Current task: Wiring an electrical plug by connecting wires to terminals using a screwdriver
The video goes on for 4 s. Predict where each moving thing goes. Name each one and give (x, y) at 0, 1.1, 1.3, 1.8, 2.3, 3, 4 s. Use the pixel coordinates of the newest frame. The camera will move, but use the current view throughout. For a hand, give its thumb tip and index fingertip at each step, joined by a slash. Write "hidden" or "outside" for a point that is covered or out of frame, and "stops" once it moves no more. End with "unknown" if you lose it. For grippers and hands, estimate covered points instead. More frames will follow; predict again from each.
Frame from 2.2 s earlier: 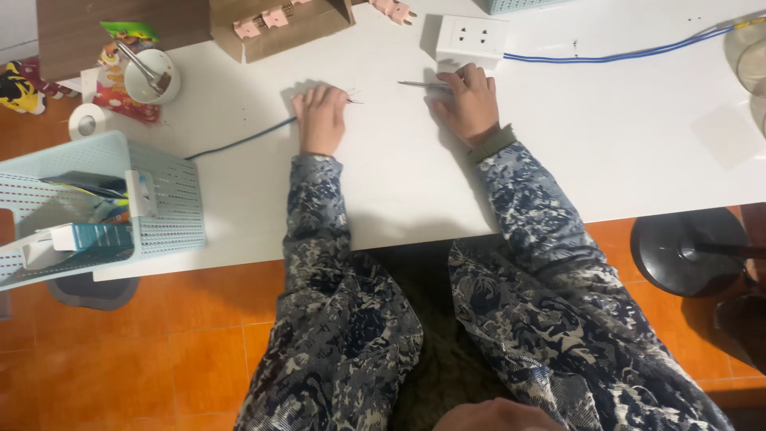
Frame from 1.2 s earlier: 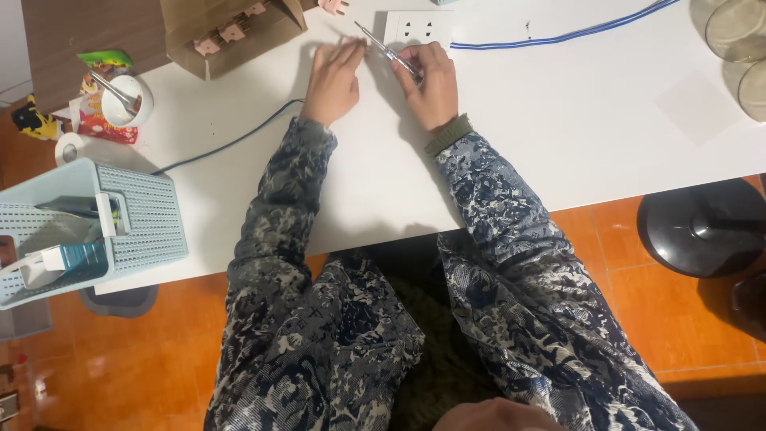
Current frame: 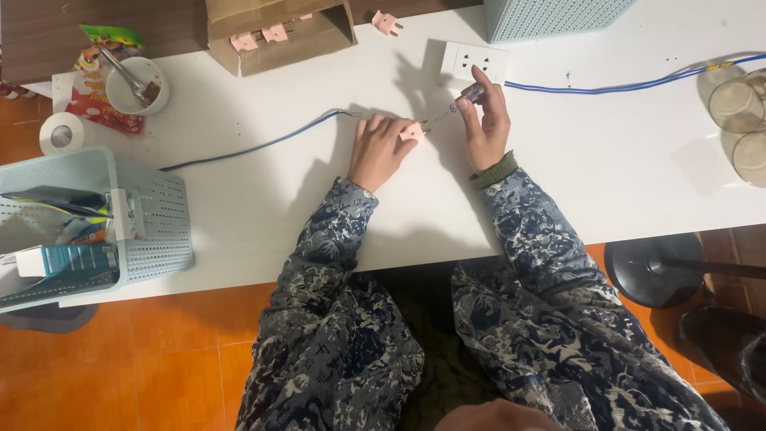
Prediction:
clear-handled tester screwdriver: (458, 103) (447, 109) (444, 110) (444, 111) (444, 111) (451, 107) (451, 107)
right hand: (463, 98)/(476, 69) (446, 110)/(453, 79) (444, 111)/(450, 80) (444, 112)/(450, 80) (444, 112)/(448, 81) (453, 102)/(462, 73) (450, 102)/(461, 77)

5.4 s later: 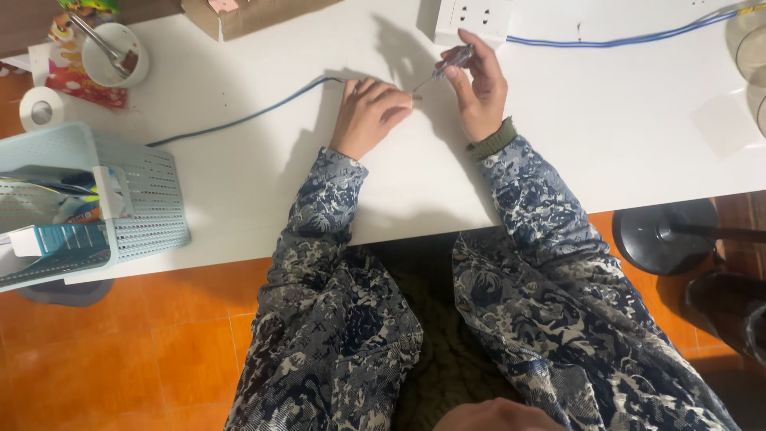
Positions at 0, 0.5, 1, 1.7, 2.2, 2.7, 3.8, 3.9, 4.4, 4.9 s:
clear-handled tester screwdriver: (442, 69) (423, 85) (419, 89) (407, 99) (416, 98) (416, 94) stops
right hand: (449, 65)/(461, 32) (430, 81)/(428, 72) (425, 90)/(423, 60) (407, 94)/(396, 86) (416, 91)/(405, 80) (419, 93)/(405, 74) (405, 100)/(402, 77) (408, 97)/(403, 78) (411, 95)/(404, 77) (416, 96)/(406, 72)

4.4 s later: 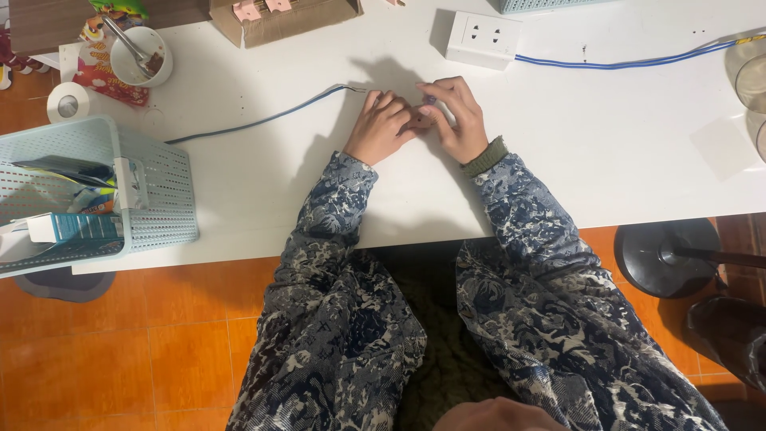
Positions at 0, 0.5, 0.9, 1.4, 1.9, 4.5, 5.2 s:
clear-handled tester screwdriver: (427, 102) (430, 99) (428, 103) (426, 105) (428, 101) hidden (464, 102)
left hand: (418, 128)/(418, 112) (418, 127)/(419, 112) (422, 129)/(413, 121) (420, 129)/(412, 120) (420, 129)/(413, 120) (425, 129)/(417, 120) (410, 98)/(413, 79)
right hand: (426, 105)/(421, 87) (431, 105)/(422, 83) (422, 109)/(418, 85) (424, 108)/(417, 89) (428, 104)/(419, 79) outside (450, 96)/(440, 93)

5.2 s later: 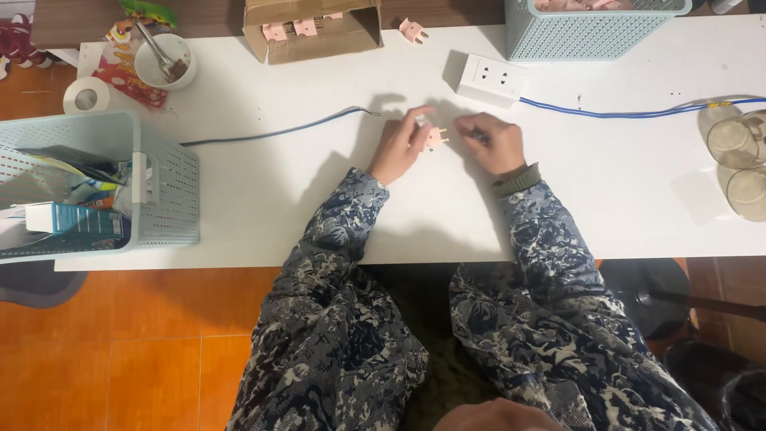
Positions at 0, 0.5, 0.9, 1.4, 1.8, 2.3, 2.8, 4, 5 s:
clear-handled tester screwdriver: (478, 136) (460, 159) (458, 165) (440, 146) (438, 146) (457, 155) (458, 157) (474, 121) (484, 107)
pink two-pin plug body: (433, 138) (408, 120) (394, 103) (397, 104) (407, 111) (439, 149) (438, 157) stops
left hand: (430, 128)/(433, 111) (396, 109)/(401, 97) (376, 95)/(381, 88) (383, 95)/(391, 88) (392, 102)/(402, 98) (437, 136)/(443, 125) (431, 136)/(432, 121) (440, 166)/(438, 156) (411, 131)/(412, 121)
right hand: (465, 129)/(456, 126) (441, 153)/(437, 148) (435, 161)/(433, 155) (435, 133)/(418, 125) (426, 136)/(416, 126) (432, 165)/(434, 142) (436, 169)/(440, 149) (473, 126)/(467, 107) (492, 111)/(494, 107)

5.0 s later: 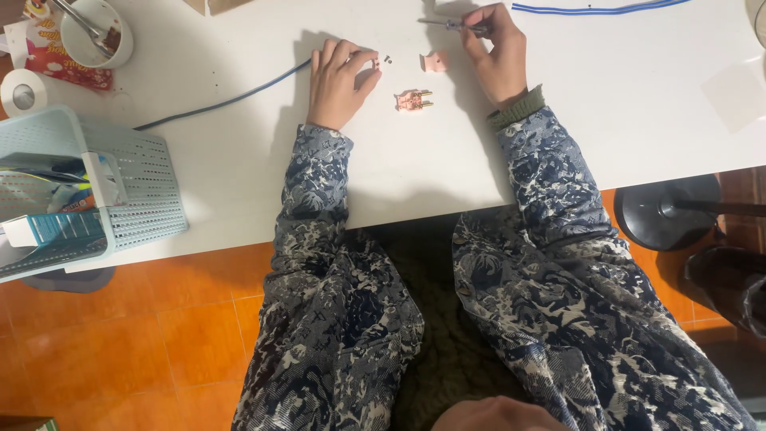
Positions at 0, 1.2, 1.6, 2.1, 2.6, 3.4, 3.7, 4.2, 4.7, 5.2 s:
clear-handled tester screwdriver: (455, 25) (428, 29) (447, 29) stops
blue cable with stripped ends: (233, 99) (217, 96) (251, 117) (257, 115) stops
brass plug pin: (425, 92) (425, 92) (420, 90) (414, 88) (408, 86) (417, 75) (421, 67) (417, 70) (411, 78) (409, 84)
left hand: (376, 70)/(375, 58) (297, 56)/(296, 49) (369, 76)/(372, 76) (389, 95)/(393, 86) (397, 85)/(399, 83) (402, 90)/(400, 81) (384, 73)/(382, 84) (390, 79)/(388, 89) (392, 83)/(391, 94) (403, 109)/(399, 86)
right hand: (466, 29)/(468, 23) (416, 65)/(420, 52) (407, 96)/(415, 83) (410, 97)/(419, 84) (410, 93)/(415, 82) (411, 83)/(413, 74) (416, 72)/(415, 66) (417, 71)/(413, 68) (412, 81)/(410, 74) (409, 90)/(408, 83)

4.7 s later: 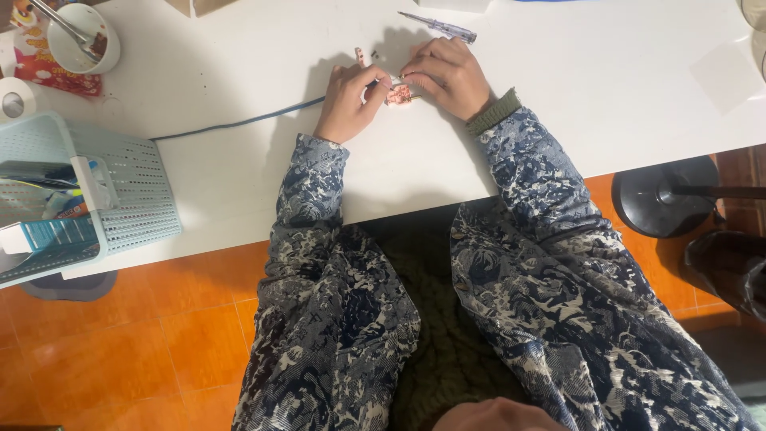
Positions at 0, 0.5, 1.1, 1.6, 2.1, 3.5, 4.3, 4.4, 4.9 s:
left hand: (385, 82)/(384, 93) (397, 109)/(392, 84) (397, 102)/(395, 98) (397, 103)/(395, 95) (392, 101)/(396, 90) (391, 101)/(392, 78) stops

